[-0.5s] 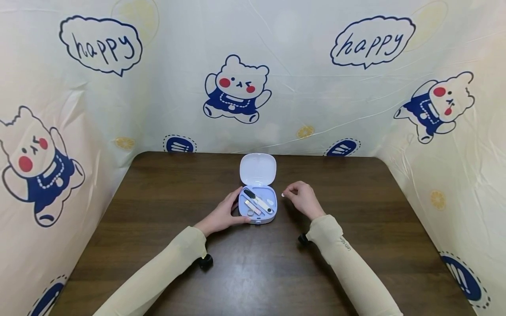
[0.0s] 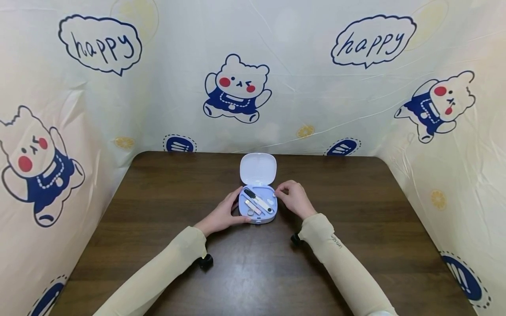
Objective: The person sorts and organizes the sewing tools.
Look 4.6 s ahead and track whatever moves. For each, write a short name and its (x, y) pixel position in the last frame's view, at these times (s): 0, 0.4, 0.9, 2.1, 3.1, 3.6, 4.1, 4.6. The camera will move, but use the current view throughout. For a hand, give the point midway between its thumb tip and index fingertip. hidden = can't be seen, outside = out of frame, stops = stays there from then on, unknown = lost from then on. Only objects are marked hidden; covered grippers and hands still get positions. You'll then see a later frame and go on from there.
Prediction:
hinged lid of pale blue sewing case: (258, 169) (258, 169) (258, 169) (258, 169) (259, 171) (259, 173) (259, 176) (259, 180)
right hand: (269, 194) (263, 194) (262, 194) (270, 167) (269, 165) (269, 168) (269, 173) (268, 181)

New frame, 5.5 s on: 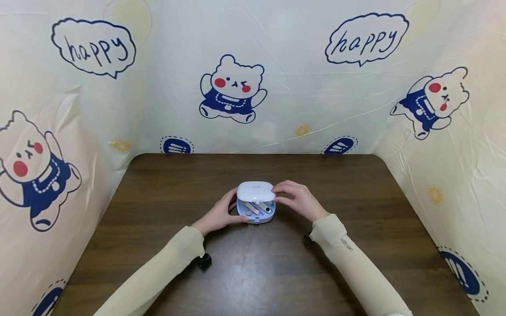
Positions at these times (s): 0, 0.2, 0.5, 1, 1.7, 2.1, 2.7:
right hand: (265, 197) (265, 201) (265, 204) (263, 208) (255, 206) (251, 206) unknown

